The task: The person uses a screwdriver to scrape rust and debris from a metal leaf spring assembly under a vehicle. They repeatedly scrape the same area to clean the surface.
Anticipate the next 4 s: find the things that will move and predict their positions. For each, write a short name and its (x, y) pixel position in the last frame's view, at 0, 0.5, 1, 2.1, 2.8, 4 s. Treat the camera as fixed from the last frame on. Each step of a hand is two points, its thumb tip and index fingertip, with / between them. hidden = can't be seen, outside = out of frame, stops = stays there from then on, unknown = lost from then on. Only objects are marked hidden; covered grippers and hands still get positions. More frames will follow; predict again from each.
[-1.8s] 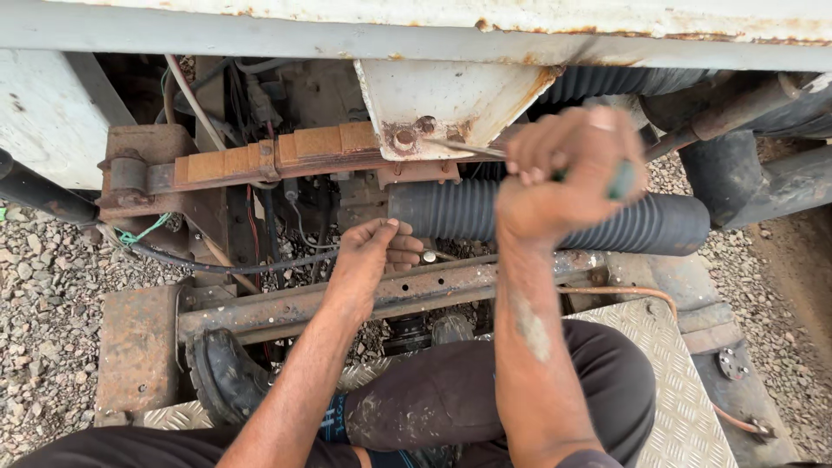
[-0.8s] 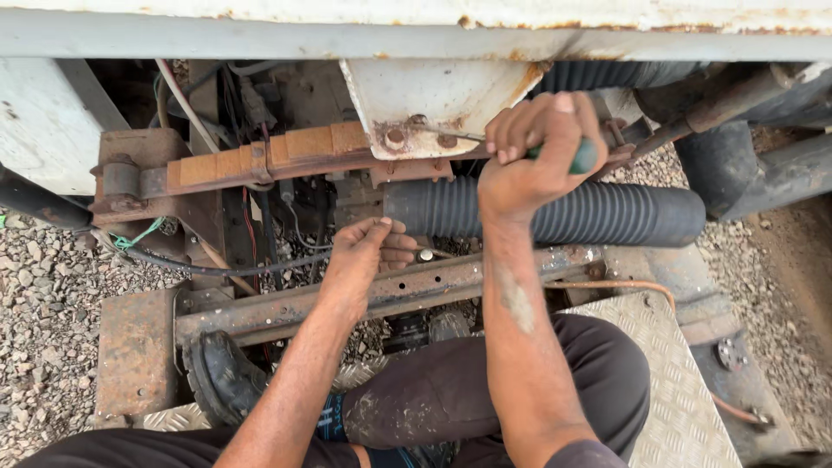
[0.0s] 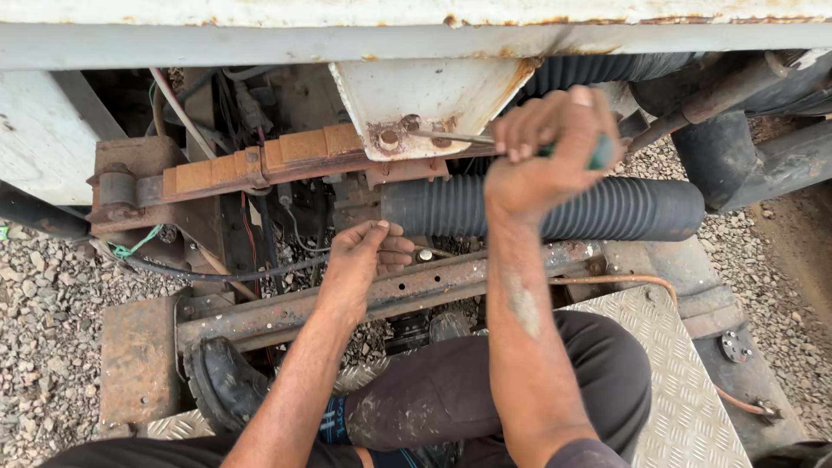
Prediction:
green-handled screwdriver: (510, 144) (533, 140) (499, 122) (544, 135) (543, 143) (532, 137)
right hand: (591, 100)/(554, 142) (595, 110)/(562, 146) (530, 90)/(532, 86) (663, 125)/(604, 139) (671, 126)/(586, 136) (641, 117)/(573, 151)

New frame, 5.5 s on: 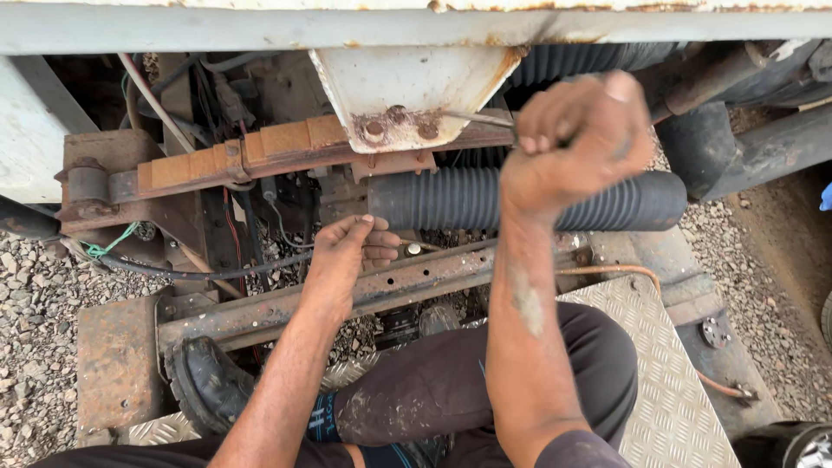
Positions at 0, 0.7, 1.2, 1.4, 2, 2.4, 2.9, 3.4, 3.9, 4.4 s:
green-handled screwdriver: (533, 130) (534, 131) (538, 130) (527, 123) (540, 129) (534, 125) (521, 123) (536, 130) (538, 128) (517, 124)
right hand: (607, 95)/(559, 133) (615, 87)/(575, 127) (602, 94)/(574, 137) (599, 82)/(572, 128) (607, 101)/(570, 133) (601, 95)/(566, 137) (596, 90)/(564, 129) (613, 95)/(579, 133) (602, 86)/(569, 126) (585, 86)/(564, 114)

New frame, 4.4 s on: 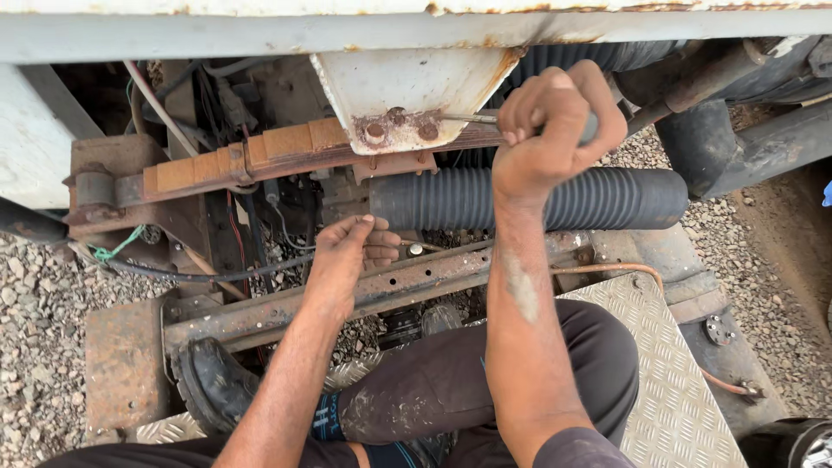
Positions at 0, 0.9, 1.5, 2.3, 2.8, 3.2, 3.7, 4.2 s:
green-handled screwdriver: (515, 124) (531, 132) (533, 131) (522, 138) (503, 129) (501, 132) (519, 137) (498, 134)
right hand: (581, 84)/(560, 113) (604, 90)/(563, 126) (604, 88)/(571, 130) (590, 99)/(562, 135) (597, 86)/(557, 129) (598, 87)/(551, 133) (591, 89)/(550, 130) (580, 100)/(543, 136)

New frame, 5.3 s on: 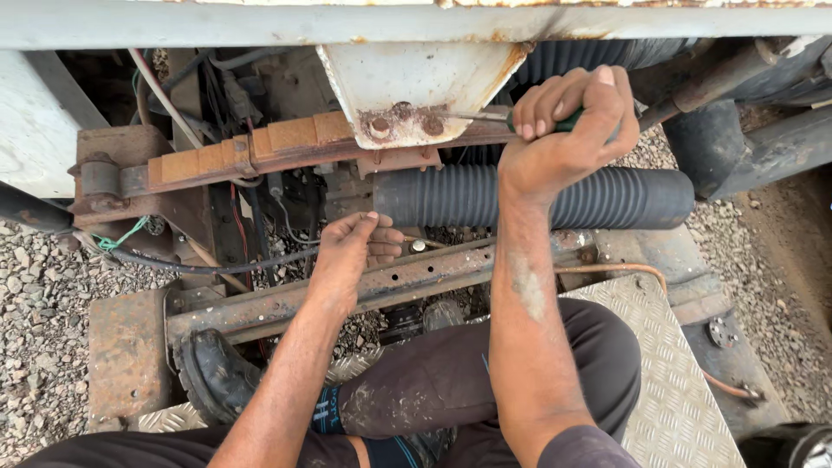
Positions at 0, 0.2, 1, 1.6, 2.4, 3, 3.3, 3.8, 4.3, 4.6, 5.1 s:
green-handled screwdriver: (525, 120) (535, 124) (515, 127) (505, 177) (507, 182) (493, 176) (497, 180) (472, 167) (488, 171) (482, 171) (477, 178)
right hand: (607, 78)/(572, 121) (622, 83)/(584, 121) (591, 80)/(559, 126) (567, 158)/(540, 186) (593, 183)/(565, 205) (571, 171)/(546, 195) (556, 169)/(534, 190) (561, 166)/(538, 184) (555, 165)/(530, 184) (552, 167)/(526, 187) (546, 174)/(527, 193)

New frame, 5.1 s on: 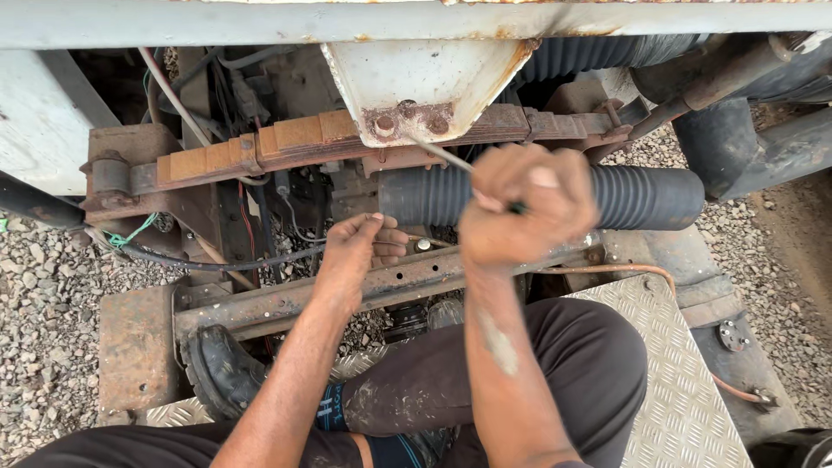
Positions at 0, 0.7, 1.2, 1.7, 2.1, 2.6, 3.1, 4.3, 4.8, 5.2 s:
green-handled screwdriver: (481, 174) (473, 159) (503, 169) (496, 161) (502, 164) (509, 160) (485, 153) (522, 179) (481, 158) (499, 172)
right hand: (551, 170)/(532, 190) (536, 166)/(515, 180) (571, 168)/(546, 185) (579, 167)/(556, 187) (575, 163)/(552, 184) (564, 173)/(546, 184) (554, 165)/(538, 176) (612, 162)/(579, 187) (577, 153)/(546, 176) (570, 164)/(548, 187)

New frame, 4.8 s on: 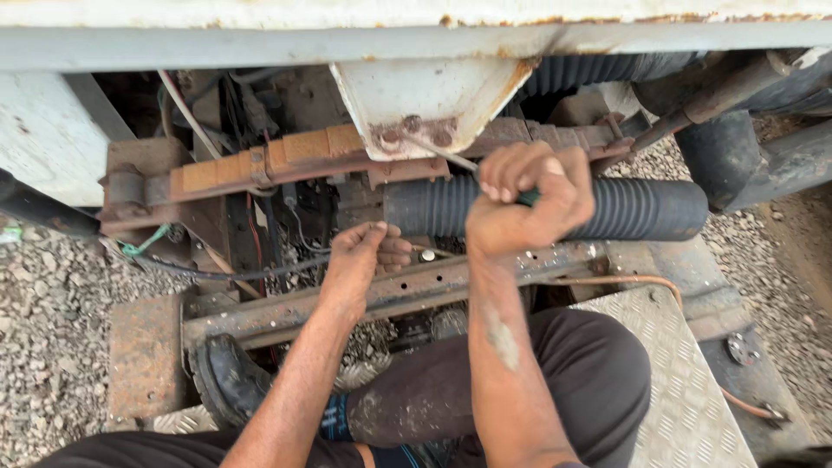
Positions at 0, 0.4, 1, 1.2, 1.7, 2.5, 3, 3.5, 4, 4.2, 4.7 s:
green-handled screwdriver: (484, 172) (501, 185) (504, 186) (514, 188) (508, 190) (521, 187) (483, 179) (514, 186) (528, 188) (501, 181) (511, 193)
right hand: (577, 167)/(548, 190) (570, 178)/(550, 200) (592, 181)/(563, 205) (607, 180)/(577, 201) (601, 175)/(571, 201) (623, 176)/(588, 196) (590, 170)/(560, 190) (604, 179)/(572, 200) (612, 174)/(581, 196) (600, 179)/(573, 197) (578, 182)/(559, 205)

